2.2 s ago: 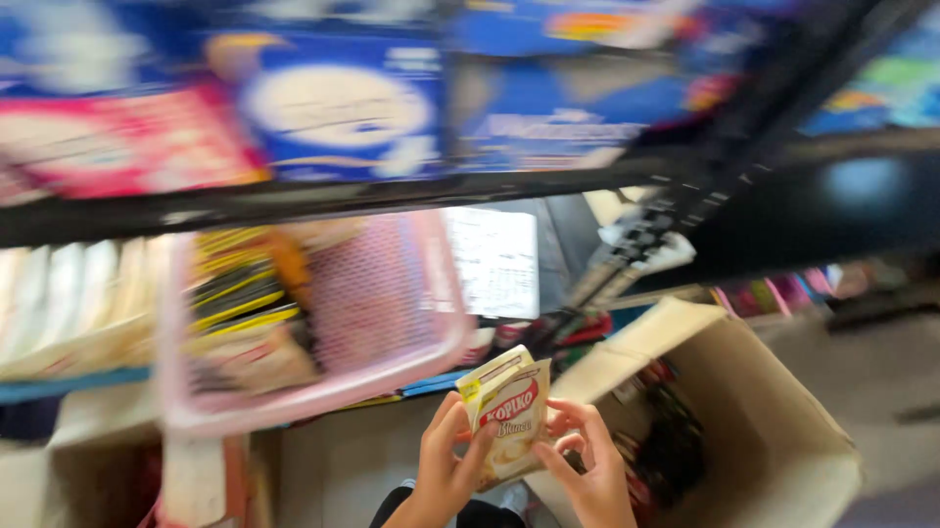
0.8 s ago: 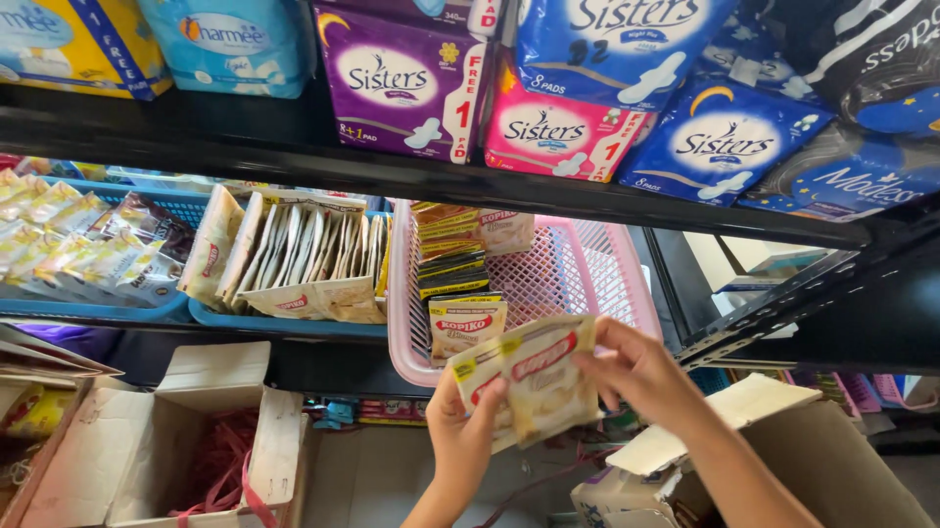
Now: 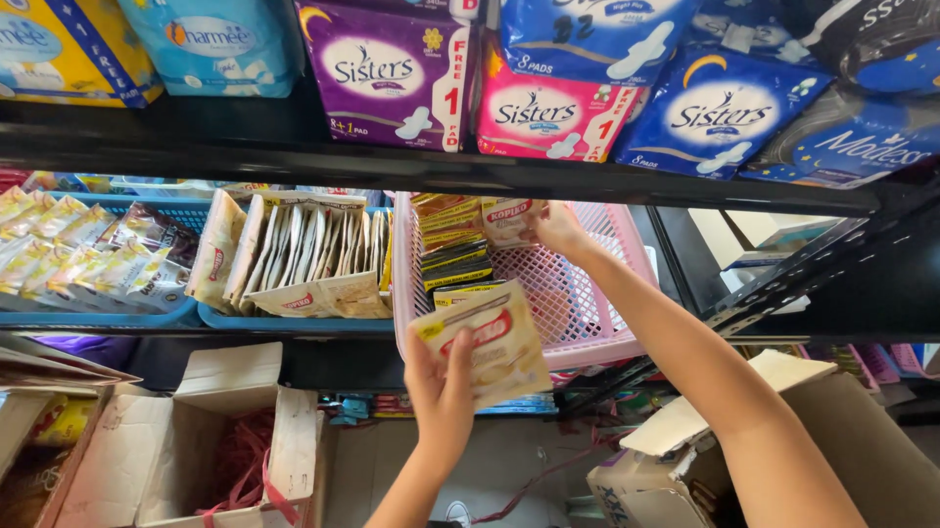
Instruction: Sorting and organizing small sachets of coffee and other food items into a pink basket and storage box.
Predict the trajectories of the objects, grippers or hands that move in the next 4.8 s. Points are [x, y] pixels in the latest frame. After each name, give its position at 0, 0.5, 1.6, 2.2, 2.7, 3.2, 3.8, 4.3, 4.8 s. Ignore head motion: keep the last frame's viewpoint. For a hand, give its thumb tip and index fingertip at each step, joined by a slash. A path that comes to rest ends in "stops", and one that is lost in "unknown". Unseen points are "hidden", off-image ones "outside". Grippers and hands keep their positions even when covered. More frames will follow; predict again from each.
cream Kopiko Blanca sachet: [485, 346] [576, 233] [517, 224] [525, 243] stops
red Nescafe sachet: hidden hidden hidden hidden [640, 408] [640, 408] [643, 415] [685, 388] [690, 387]
left hand: [467, 335]/[455, 316] [561, 225]/[556, 212] [504, 211]/[499, 185] [680, 464]/[681, 430] [699, 444]/[706, 424] [686, 388]/[699, 380] [679, 390]/[693, 367] [672, 387]/[674, 377] [676, 385]/[678, 375]
right hand: [525, 215]/[528, 208] [581, 224]/[573, 213] [534, 232]/[555, 213] [714, 425]/[703, 406] [683, 476]/[673, 471] [630, 422]/[628, 422] [661, 425]/[654, 421] [674, 399]/[673, 397] [670, 399]/[680, 403]

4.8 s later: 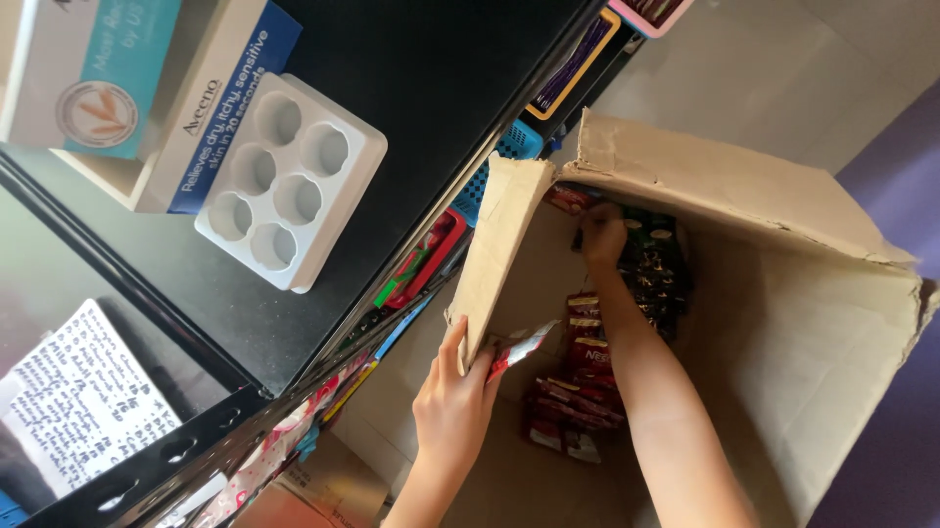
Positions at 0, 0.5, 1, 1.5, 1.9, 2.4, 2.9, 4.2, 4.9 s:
red Nescafe sachet: [520, 349] [528, 353] [526, 360] outside outside outside outside outside outside
red Nescafe sachet: [570, 198] [573, 211] [588, 245] outside outside hidden outside outside outside
left hand: [495, 368]/[484, 355] [504, 372]/[493, 359] [505, 380]/[493, 364] outside outside outside outside outside outside
right hand: [583, 214]/[599, 206] [580, 212]/[608, 195] [594, 248]/[600, 244] [701, 491]/[697, 471] outside unknown

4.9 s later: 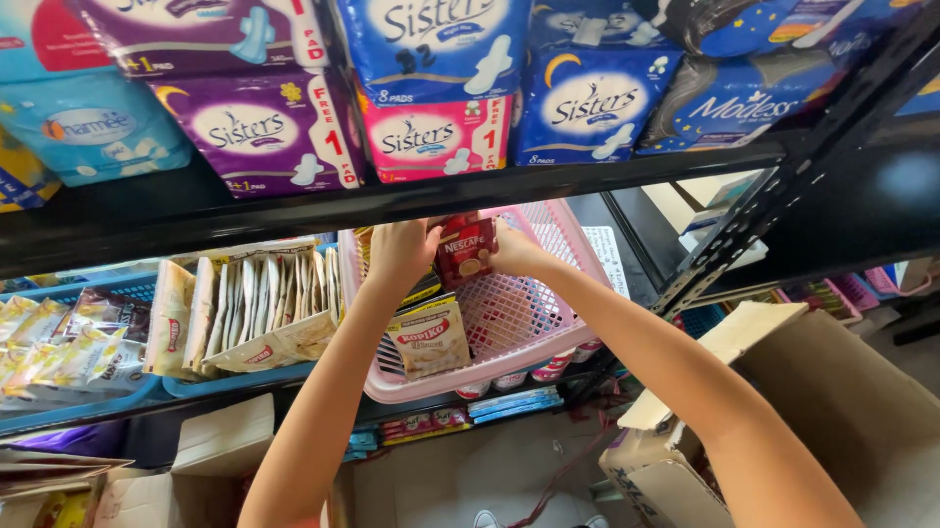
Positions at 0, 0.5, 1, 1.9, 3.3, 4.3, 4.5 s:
blue Nescafe Creamy White sachet: hidden hidden hidden hidden [693, 385] [579, 273] [491, 266]
blue Nescafe Creamy White sachet: hidden hidden hidden hidden [707, 399] [601, 418] [555, 395]
left hand: [439, 231]/[429, 219] [581, 468]/[592, 414] [676, 421]/[676, 398] [671, 355]/[683, 348] [697, 376]/[682, 366] [561, 415]/[562, 411] [523, 392]/[522, 382]
right hand: [483, 254]/[491, 229] [628, 370]/[605, 336] [712, 433]/[698, 428] [689, 373]/[690, 363] [740, 402]/[716, 384] [611, 272]/[618, 269] [511, 258]/[513, 256]

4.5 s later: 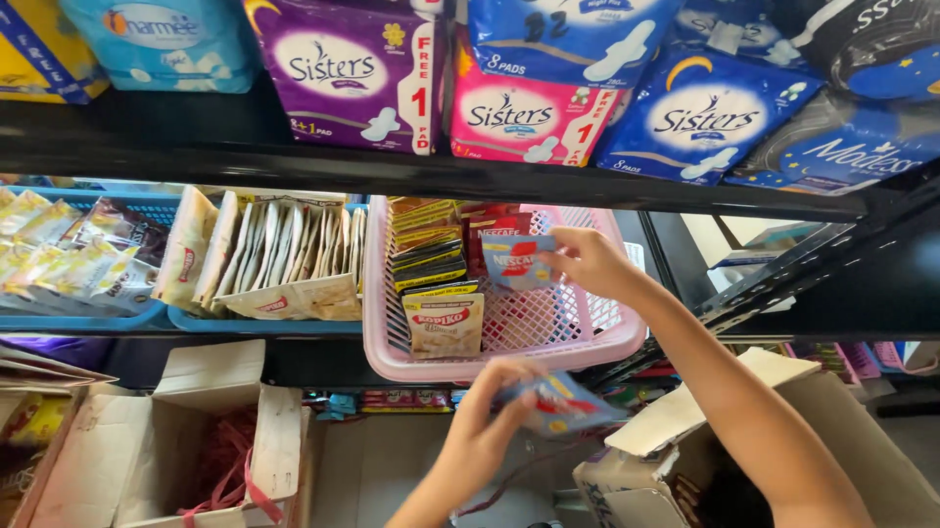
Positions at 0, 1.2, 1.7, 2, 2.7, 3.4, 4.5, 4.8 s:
blue Nescafe Creamy White sachet: [519, 261] [521, 309] [507, 294] [501, 286] [510, 266] hidden hidden hidden
blue Nescafe Creamy White sachet: [562, 403] [516, 240] [612, 262] [604, 277] [593, 279] [507, 260] [497, 243] [497, 243]
left hand: [531, 393]/[531, 383] [493, 253]/[491, 241] [542, 315]/[558, 298] [557, 318]/[565, 314] [511, 254]/[535, 229] [510, 233]/[516, 223] [662, 450]/[670, 431] [687, 465]/[690, 455]
right hand: [541, 257]/[543, 256] [565, 284]/[554, 249] [624, 259]/[618, 253] [624, 268]/[615, 266] [614, 268]/[602, 264] [514, 251]/[516, 244] [714, 413]/[698, 397] [798, 497]/[784, 486]

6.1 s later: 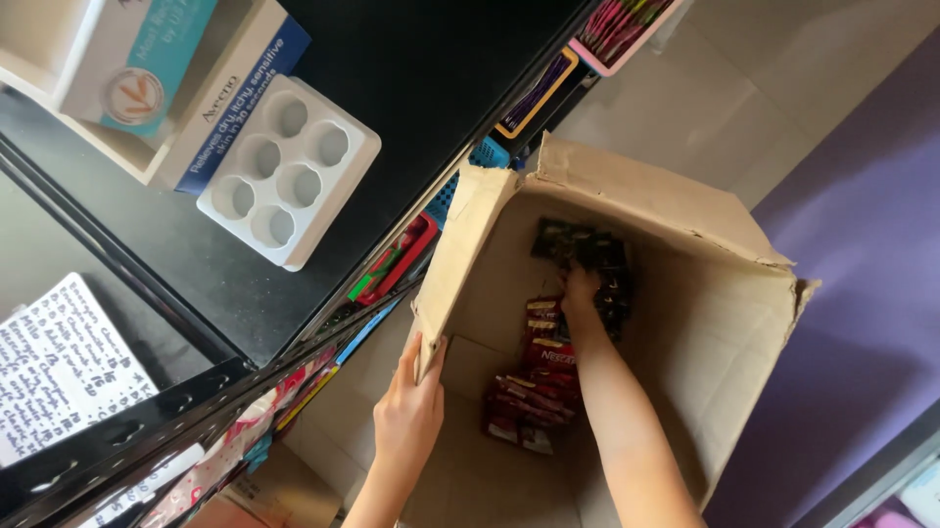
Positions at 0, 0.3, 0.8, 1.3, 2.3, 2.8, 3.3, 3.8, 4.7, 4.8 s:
black-green Double Cups sachets: [576, 257] [557, 300] outside outside outside outside outside hidden hidden hidden
black-green Double Cups sachets: [595, 264] [583, 297] outside outside outside outside outside outside outside outside
left hand: [430, 383]/[441, 341] [434, 396]/[440, 352] outside outside outside outside outside outside outside outside
right hand: [573, 259]/[574, 257] [560, 319]/[556, 307] outside outside outside outside outside outside outside outside

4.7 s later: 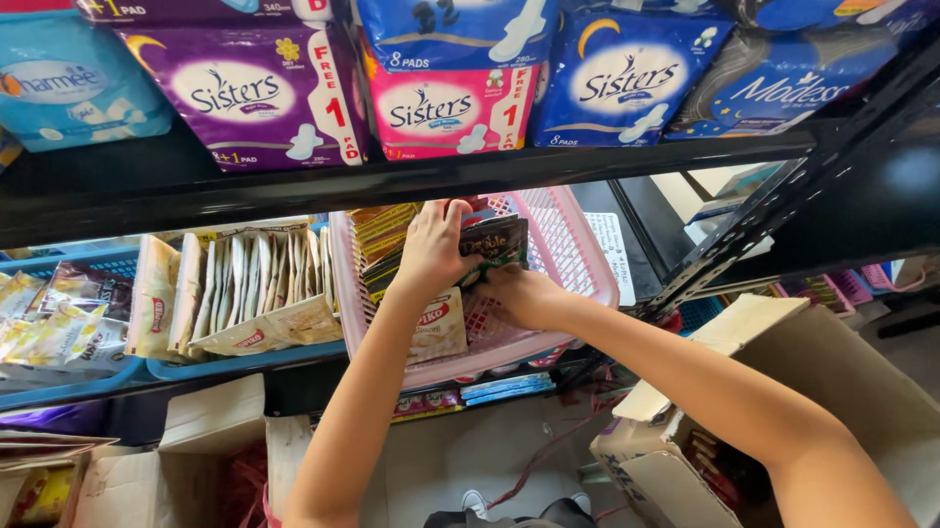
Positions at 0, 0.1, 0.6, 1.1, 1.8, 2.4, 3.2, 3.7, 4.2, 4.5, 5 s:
black-green Double Cups sachets: [493, 251] [494, 251] [484, 246] [493, 262] [471, 242] [464, 241] [432, 239] hidden hidden hidden hidden
black-green Double Cups sachets: [715, 405] [715, 405] [715, 405] [715, 405] [715, 405] [715, 405] [715, 405] [715, 405] [704, 391] [730, 360] [784, 342]
left hand: [478, 258]/[465, 213] [478, 259]/[467, 204] [468, 249]/[458, 205] [473, 273]/[465, 233] [440, 296]/[422, 278] [425, 301]/[408, 264] [668, 427]/[673, 410] [660, 348]/[677, 331] [656, 340]/[676, 332] [651, 342]/[669, 334] [691, 396]/[689, 362]
right hand: [495, 317]/[479, 296] [494, 316]/[477, 293] [493, 306]/[482, 293] [492, 303]/[488, 286] [482, 291]/[480, 273] [490, 300]/[486, 273] [771, 405]/[752, 394] [669, 447]/[662, 441] [677, 424]/[672, 432] [693, 404]/[694, 404] [711, 403]/[707, 403]

